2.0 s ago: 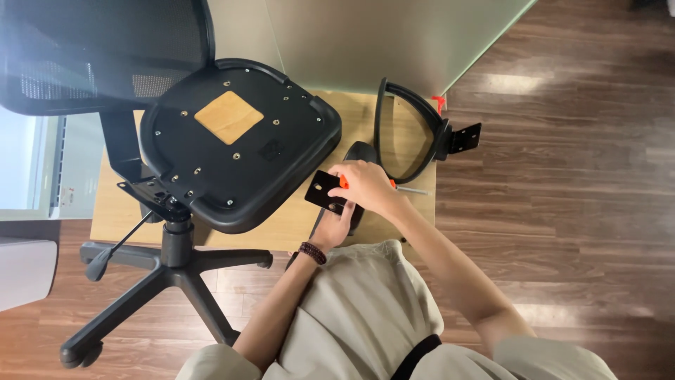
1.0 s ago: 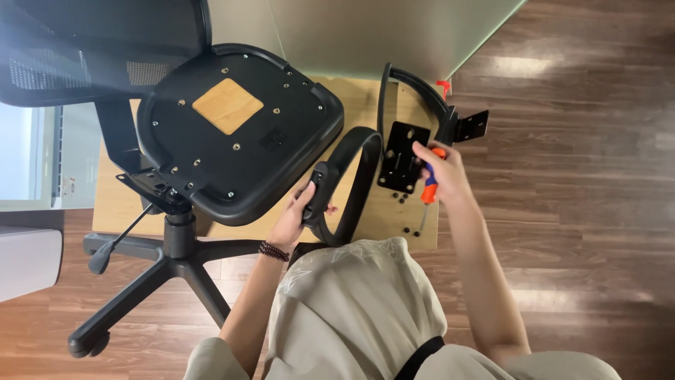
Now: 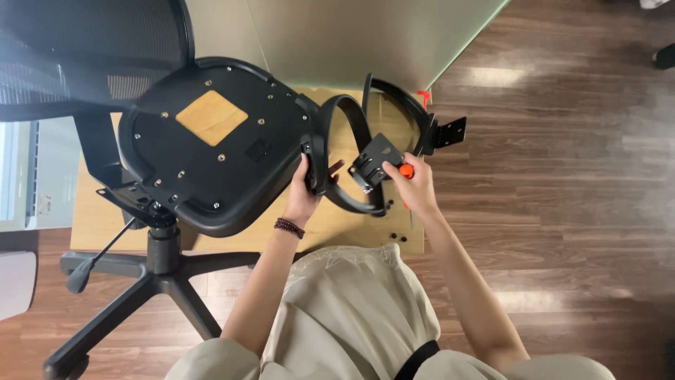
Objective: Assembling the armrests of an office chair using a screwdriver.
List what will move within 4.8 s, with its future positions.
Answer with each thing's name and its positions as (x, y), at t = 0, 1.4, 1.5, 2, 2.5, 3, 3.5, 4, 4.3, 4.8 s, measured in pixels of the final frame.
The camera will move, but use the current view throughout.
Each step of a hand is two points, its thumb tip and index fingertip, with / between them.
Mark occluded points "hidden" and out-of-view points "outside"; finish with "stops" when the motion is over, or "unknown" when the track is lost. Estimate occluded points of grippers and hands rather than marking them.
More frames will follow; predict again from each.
black loop armrest: (345, 155) (331, 140) (332, 140) (354, 131) (386, 130) (395, 136) (396, 144) stops
black metal mounting plate: (374, 161) (337, 124) (338, 122) (359, 116) (395, 108) (399, 117) (384, 137) (379, 145) (377, 142) (382, 138)
black loop armrest with bracket: (407, 119) (416, 128) (415, 132) (449, 125) (490, 134) (480, 150) (483, 157) (477, 174) (471, 181) (467, 178)
orange and blue screwdriver: (407, 179) (439, 175) (440, 180) (482, 170) (502, 200) (500, 210) (504, 218) (500, 234) (496, 238) (493, 236)
left hand: (300, 154)/(324, 148) (278, 153)/(296, 153) (278, 151)/(295, 150) (310, 129)/(327, 131) (352, 117)/(368, 116) (359, 123)/(373, 126) (350, 142)/(360, 142) (365, 157)/(353, 153) stops
right hand: (385, 165)/(390, 170) (439, 142)/(442, 153) (439, 143)/(442, 155) (480, 134)/(486, 145) (520, 160)/(518, 176) (512, 170)/(512, 178) (515, 178)/(515, 187) (510, 196)/(511, 207) (502, 201)/(507, 209) (500, 199)/(503, 207)

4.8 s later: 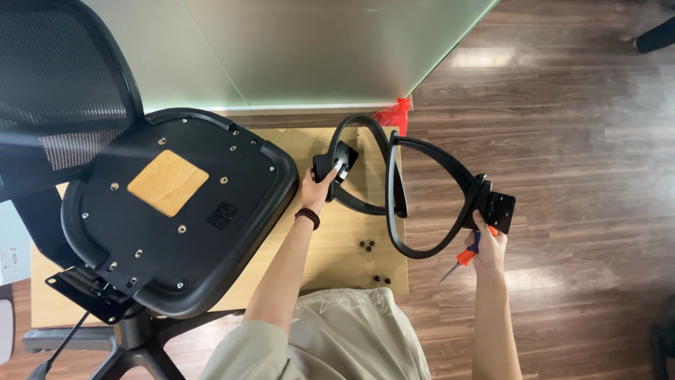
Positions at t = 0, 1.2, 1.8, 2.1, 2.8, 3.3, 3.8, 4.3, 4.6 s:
black loop armrest with bracket: (439, 196) (436, 202) (434, 198) (422, 192) (344, 217) (304, 254) (290, 263) (288, 261) (294, 259)
orange and blue screwdriver: (469, 252) (466, 258) (466, 256) (460, 248) (385, 239) (392, 264) (359, 252) (323, 259) (310, 260)
left hand: (335, 171)/(320, 167) (332, 168)/(315, 167) (328, 173)/(305, 162) (338, 177)/(310, 159) (375, 261)/(374, 240) (290, 240)/(318, 244) (275, 248)/(303, 273) (283, 247)/(301, 258) (289, 247)/(307, 256)
right hand: (475, 213)/(479, 221) (473, 219)/(476, 225) (472, 217)/(476, 221) (461, 207)/(468, 212) (366, 231)/(385, 215) (379, 243)/(384, 230) (365, 220)/(380, 211) (322, 234)/(333, 230) (305, 241)/(315, 237)

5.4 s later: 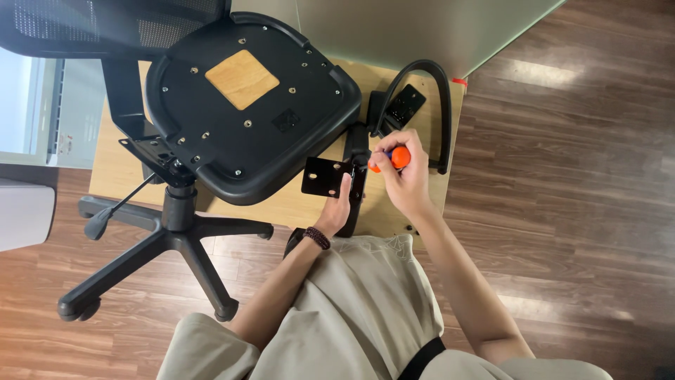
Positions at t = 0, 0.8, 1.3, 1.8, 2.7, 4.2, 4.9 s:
orange and blue screwdriver: (386, 160) (385, 170) (385, 181) (391, 185) (367, 168) (377, 165) (377, 163)
left hand: (347, 174)/(362, 189) (342, 170)/(361, 183) (339, 169)/(358, 183) (338, 170)/(358, 190) (338, 175)/(344, 169) (344, 169)/(357, 178) (342, 167)/(359, 181)
right hand: (377, 150)/(389, 148) (376, 168)/(390, 166) (372, 187)/(388, 182) (378, 194)/(389, 186) (346, 166)/(376, 157) (351, 154)/(363, 165) (350, 156)/(372, 165)

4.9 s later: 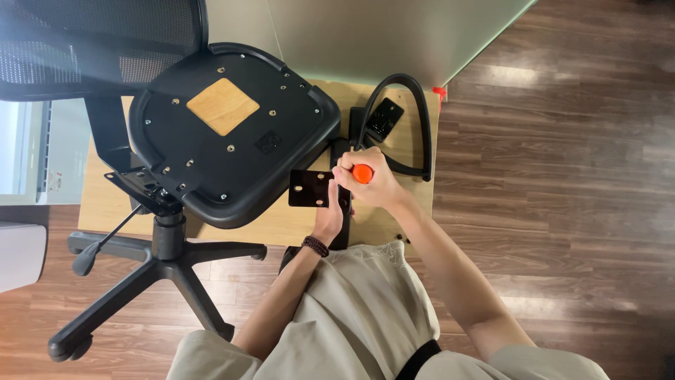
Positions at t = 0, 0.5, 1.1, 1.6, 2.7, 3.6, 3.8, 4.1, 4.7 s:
orange and blue screwdriver: (361, 174) (362, 175) (363, 177) (359, 180) (354, 169) (354, 178) (349, 160) (355, 167) (356, 169)
right hand: (335, 169)/(357, 177) (338, 175)/(360, 179) (339, 183)/(362, 183) (336, 186)/(362, 185) (338, 180)/(356, 158) (362, 191)/(347, 178) (355, 173)/(345, 144) (340, 173)/(365, 153) (354, 179)/(350, 161)

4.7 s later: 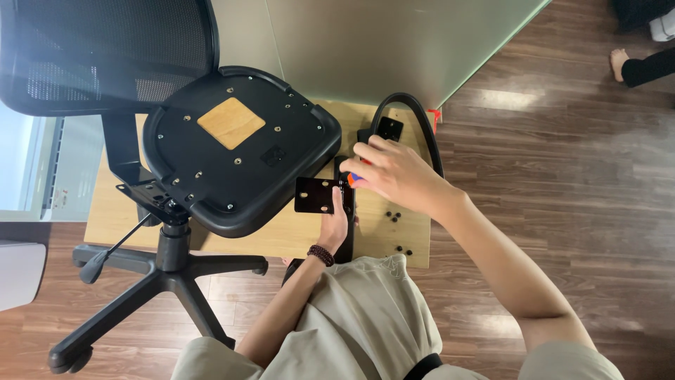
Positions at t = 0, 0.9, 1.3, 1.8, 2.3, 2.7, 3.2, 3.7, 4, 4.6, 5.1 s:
right hand: (354, 186)/(350, 168) (352, 169)/(368, 159) (356, 181)/(358, 167) (345, 170)/(371, 156) (347, 175)/(359, 165) (343, 179)/(352, 155) (345, 169)/(355, 154) (344, 164)/(365, 152) (347, 167)/(360, 157) (356, 174)/(357, 153) (351, 162)/(361, 151)

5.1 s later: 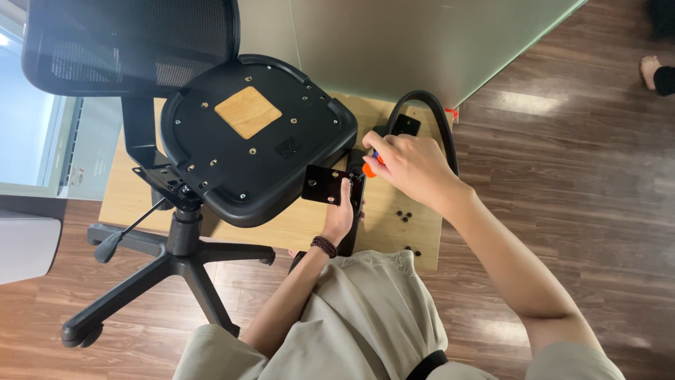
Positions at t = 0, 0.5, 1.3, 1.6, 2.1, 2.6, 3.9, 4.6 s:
right hand: (367, 157)/(378, 147) (368, 164)/(377, 147) (364, 172)/(373, 156) (367, 173)/(367, 153) (362, 166)/(359, 146) (360, 166)/(367, 133) (375, 162)/(366, 143) (363, 159)/(376, 151)

